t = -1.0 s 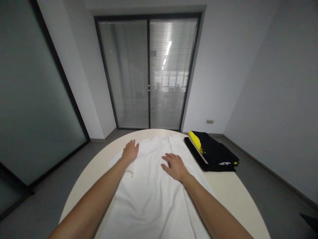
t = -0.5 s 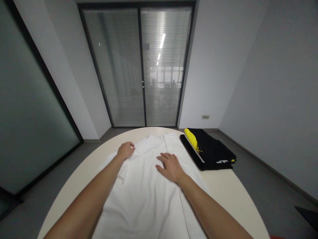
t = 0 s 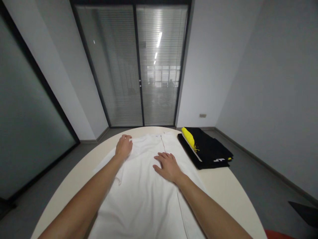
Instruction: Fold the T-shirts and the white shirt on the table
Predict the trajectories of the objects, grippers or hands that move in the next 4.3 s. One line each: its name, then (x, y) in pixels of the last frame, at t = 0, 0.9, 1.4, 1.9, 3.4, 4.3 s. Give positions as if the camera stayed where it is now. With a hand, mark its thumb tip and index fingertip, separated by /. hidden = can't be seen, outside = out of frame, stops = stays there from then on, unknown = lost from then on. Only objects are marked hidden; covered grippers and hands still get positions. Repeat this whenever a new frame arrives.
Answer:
white T-shirt: (146, 181) (146, 186) (145, 189) (145, 188) (145, 183) (147, 180)
left hand: (131, 142)/(131, 138) (119, 156)/(114, 155) (97, 165)/(97, 163) (102, 137)/(101, 132) (112, 164)/(114, 160) (114, 165)/(115, 158)

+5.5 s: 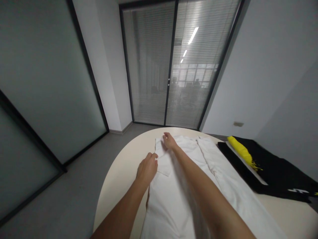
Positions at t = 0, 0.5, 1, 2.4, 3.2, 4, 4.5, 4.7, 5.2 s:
white T-shirt: (188, 186) (188, 191) (189, 194) stops
left hand: (156, 161)/(158, 158) (158, 164)/(159, 158) (152, 162)/(154, 157) (156, 167)/(159, 158) (156, 168)/(160, 159) (164, 166)/(164, 159) (164, 163)/(163, 155) (160, 160)/(158, 155) (158, 161)/(156, 159)
right hand: (165, 136)/(165, 133) (182, 148)/(181, 148) (175, 166)/(172, 158) (180, 164)/(176, 162) (183, 164)/(177, 163) (179, 165)/(178, 157) (175, 161)/(177, 153) (176, 164)/(177, 154) (179, 166)/(178, 156)

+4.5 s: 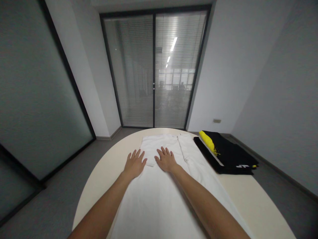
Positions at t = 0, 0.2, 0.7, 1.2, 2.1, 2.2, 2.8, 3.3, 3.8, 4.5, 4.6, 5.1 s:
white T-shirt: (166, 183) (167, 184) (167, 183) (165, 183) (166, 181) (168, 181) (175, 184) (182, 187) (185, 190) (187, 188) (186, 186) (181, 181)
left hand: (145, 160)/(145, 153) (141, 157)/(140, 153) (140, 158)/(138, 157) (139, 163)/(138, 160) (146, 163)/(143, 163) (147, 164)/(144, 164) (159, 174)/(158, 167) (170, 208)/(181, 189) (182, 222)/(194, 227) outside/(200, 210) outside/(194, 201) (166, 224)/(181, 185)
right hand: (155, 157)/(158, 150) (156, 159)/(158, 151) (158, 160)/(158, 152) (157, 160)/(154, 156) (145, 153)/(148, 149) (148, 151)/(149, 149) (157, 146)/(157, 145) (171, 154)/(171, 145) (181, 155)/(177, 150) (180, 164)/(180, 155) (179, 161)/(179, 153) (177, 153)/(178, 146)

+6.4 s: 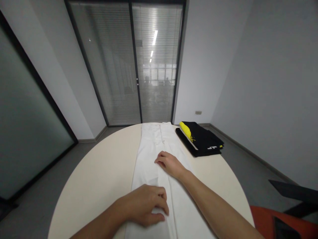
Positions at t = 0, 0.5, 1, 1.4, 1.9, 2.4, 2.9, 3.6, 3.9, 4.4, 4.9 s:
left hand: (162, 221)/(168, 218) (171, 227)/(169, 225) (170, 226)/(169, 225) (170, 211)/(176, 212) (175, 209)/(175, 208) (175, 212)/(175, 212) (178, 225)/(175, 221) (168, 225)/(171, 222) (167, 221)/(167, 220) (170, 223)/(176, 212) outside/(187, 224)
right hand: (159, 163)/(155, 164) (163, 161)/(158, 161) (166, 159)/(162, 159) (170, 160)/(165, 162) (168, 159)/(165, 161) (167, 160)/(163, 162) (167, 160)/(163, 162) (165, 161)/(159, 158) (161, 160)/(159, 161) (162, 159)/(159, 160) (163, 165)/(159, 157)

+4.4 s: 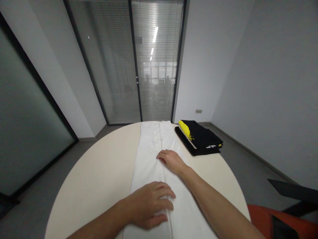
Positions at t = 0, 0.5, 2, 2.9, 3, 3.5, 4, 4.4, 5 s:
white T-shirt: (162, 174) (162, 174) (162, 171) (161, 171) (161, 169) (162, 164) (162, 164) (162, 164) (163, 161)
left hand: (166, 221)/(173, 210) outside/(184, 222) (163, 206)/(173, 187) (150, 157)/(152, 152) (149, 157)/(150, 151) (151, 158)/(150, 149) stops
right hand: (161, 158)/(157, 158) (162, 163)/(158, 156) (159, 150)/(159, 145) (156, 142)/(158, 145) (155, 140)/(157, 143) (149, 133)/(149, 131) (152, 132)/(153, 129) (154, 133)/(153, 129) (143, 130)/(146, 127)

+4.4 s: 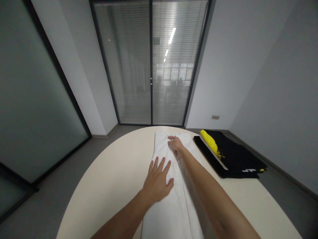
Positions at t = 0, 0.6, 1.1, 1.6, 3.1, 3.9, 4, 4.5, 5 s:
white T-shirt: (178, 180) (180, 177) (180, 176) (180, 176) (180, 184) (183, 191) (184, 192) (183, 193) (179, 185)
left hand: (172, 180)/(170, 162) (172, 178)/(170, 164) (172, 180)/(169, 163) (173, 180)/(168, 162) (176, 183)/(179, 169) (176, 176)/(179, 176) (177, 180)/(179, 175) (180, 184)/(179, 169) (176, 168)/(175, 157)
right hand: (170, 142)/(169, 137) (158, 137)/(161, 134) (160, 134)/(161, 135) (160, 134)/(159, 134) (172, 146)/(170, 144) (181, 164)/(177, 160) (183, 169)/(177, 161) (183, 176)/(182, 161) (178, 161)/(179, 150)

